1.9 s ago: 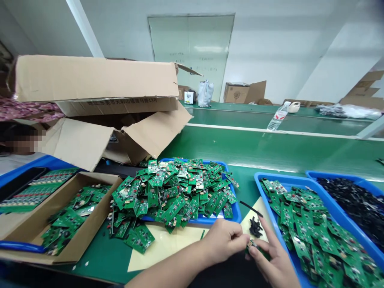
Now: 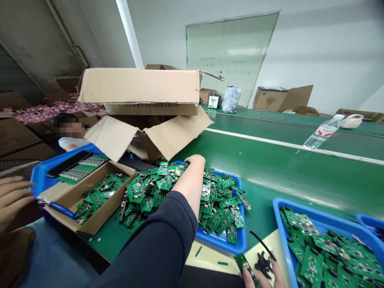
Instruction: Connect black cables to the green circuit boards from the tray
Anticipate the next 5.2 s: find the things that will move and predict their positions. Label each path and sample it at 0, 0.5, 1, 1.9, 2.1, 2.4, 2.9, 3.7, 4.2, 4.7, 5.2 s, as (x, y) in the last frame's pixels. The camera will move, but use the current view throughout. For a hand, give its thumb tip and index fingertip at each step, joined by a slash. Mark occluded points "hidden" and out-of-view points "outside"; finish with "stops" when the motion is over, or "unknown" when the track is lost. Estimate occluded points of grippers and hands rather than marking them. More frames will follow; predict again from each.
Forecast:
green circuit board: hidden hidden (248, 271) hidden hidden hidden hidden hidden hidden (251, 200) (236, 211)
thin black strip: hidden hidden (267, 251) (240, 196) (243, 200) (245, 204) (250, 229) (257, 248) (280, 212) (276, 187) (254, 192)

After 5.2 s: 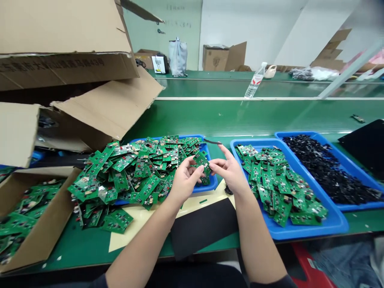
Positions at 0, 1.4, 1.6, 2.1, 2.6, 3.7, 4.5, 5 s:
green circuit board: (201, 162) (197, 168) (197, 167) (200, 171) (201, 167) (198, 171) stops
thin black strip: (212, 142) (203, 163) (202, 162) (201, 167) (202, 162) (211, 160) (202, 167) (201, 167)
left hand: (204, 166)/(199, 162) (205, 171)/(199, 174) (203, 170)/(197, 174) (201, 170)/(191, 178) (202, 169)/(195, 174) (204, 166)/(204, 170) (200, 170)/(199, 180) (201, 166)/(200, 180)
right hand: (209, 165)/(217, 144) (209, 167)/(203, 166) (208, 167)/(201, 163) (209, 166)/(201, 160) (208, 165)/(202, 156) (213, 164)/(212, 164) (204, 172)/(204, 176) (205, 169)/(205, 173)

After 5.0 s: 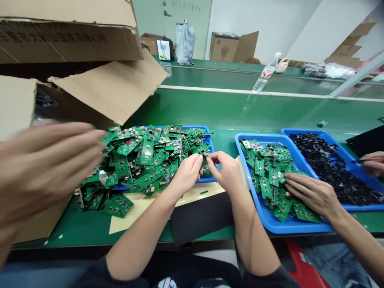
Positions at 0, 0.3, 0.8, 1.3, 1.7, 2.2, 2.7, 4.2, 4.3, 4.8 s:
green circuit board: (203, 163) (204, 163) (204, 159) (209, 160) (211, 165) (210, 164) (209, 168) (210, 160) (210, 161) (208, 157)
thin black strip: (205, 157) (208, 156) (215, 153) (215, 151) (213, 158) (212, 154) (216, 152) (211, 157) (211, 158) (209, 153)
left hand: (205, 156)/(203, 169) (205, 156)/(203, 170) (203, 152)/(204, 165) (208, 160)/(211, 167) (214, 161)/(215, 153) (215, 163)/(213, 152) (217, 165)/(212, 161) (211, 164)/(211, 153) (212, 165)/(212, 154) (209, 160)/(208, 148)
right hand: (209, 159)/(208, 164) (211, 159)/(209, 160) (218, 156)/(216, 154) (215, 156)/(214, 160) (214, 163)/(212, 145) (213, 160)/(210, 152) (213, 159)/(210, 158) (214, 160)/(217, 169) (214, 159)/(216, 168) (214, 157)/(217, 144)

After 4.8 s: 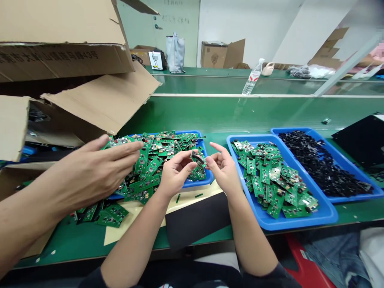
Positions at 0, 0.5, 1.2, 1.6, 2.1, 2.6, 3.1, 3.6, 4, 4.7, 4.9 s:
green circuit board: (199, 161) (200, 162) (204, 173) (201, 168) (201, 166) (200, 166) (198, 164) (199, 166) (200, 166) (201, 174) (201, 174)
thin black strip: (199, 158) (201, 157) (208, 163) (207, 158) (207, 158) (205, 161) stops
left hand: (198, 164)/(198, 153) (200, 165)/(203, 153) (207, 173)/(207, 170) (206, 170)/(205, 161) (204, 168)/(203, 159) (201, 166)/(203, 159) (199, 163)/(199, 155) (201, 165)/(203, 157) (202, 166)/(203, 158) (203, 165)/(207, 167) (203, 166)/(207, 168)
right hand: (204, 160)/(207, 148) (209, 161)/(204, 159) (216, 160)/(210, 157) (217, 156)/(219, 145) (211, 159)/(210, 162) (208, 162)/(206, 164) (209, 163)/(207, 163) (205, 165)/(206, 168) stops

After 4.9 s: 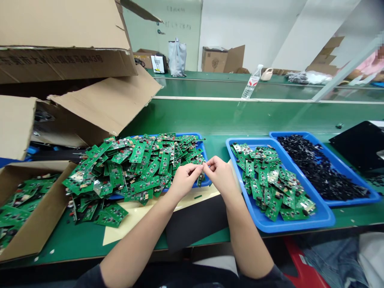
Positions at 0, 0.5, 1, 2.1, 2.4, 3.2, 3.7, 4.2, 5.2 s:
green circuit board: (200, 175) (201, 173) (201, 170) (197, 169) (196, 165) hidden hidden hidden hidden
left hand: (203, 167)/(207, 170) (201, 165)/(205, 167) (201, 166)/(203, 163) (204, 159)/(202, 163) (197, 159)/(203, 160) (207, 161)/(204, 156) (188, 216)/(184, 204) (186, 238)/(173, 212) (183, 238)/(178, 226)
right hand: (204, 164)/(207, 170) (202, 164)/(203, 166) (206, 162)/(204, 163) (199, 155)/(197, 156) (202, 151)/(203, 161) (287, 168)/(288, 165) (289, 178)/(284, 180) (275, 190)/(275, 194) (217, 220)/(218, 228)

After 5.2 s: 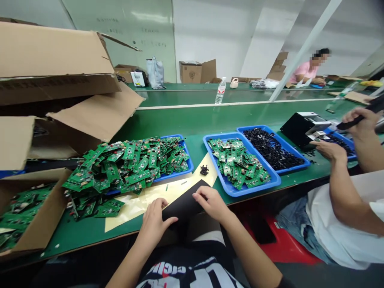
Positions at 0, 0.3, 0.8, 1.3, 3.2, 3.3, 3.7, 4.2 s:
black rectangular sheet: (186, 204) (179, 203) (192, 200) (197, 204) (178, 198) (179, 199) (180, 196) (168, 189)
thin black strip: hidden hidden hidden hidden hidden (251, 172) (240, 176) (209, 154)
left hand: (173, 215)/(168, 207) (171, 200)/(166, 190) (174, 199)/(171, 206) (173, 203)/(177, 205) (145, 199)/(152, 190) (147, 199)/(152, 192) (154, 201)/(159, 193) (154, 162)/(154, 157)
right hand: (196, 192)/(198, 199) (190, 195)/(188, 196) (171, 194)/(166, 195) (172, 199)/(168, 201) unknown

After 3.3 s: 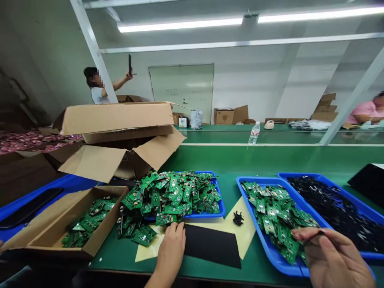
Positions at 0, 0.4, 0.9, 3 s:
black rectangular sheet: (211, 246) (212, 242) (201, 228) hidden
thin black strip: (312, 237) (293, 237) (250, 198) (214, 159)
left hand: (180, 232)/(185, 226) (186, 237)/(191, 229) (191, 194)/(191, 188) unknown
right hand: (313, 235)/(318, 233) (293, 228)/(297, 227) (251, 198)/(250, 193) (225, 164)/(212, 157)

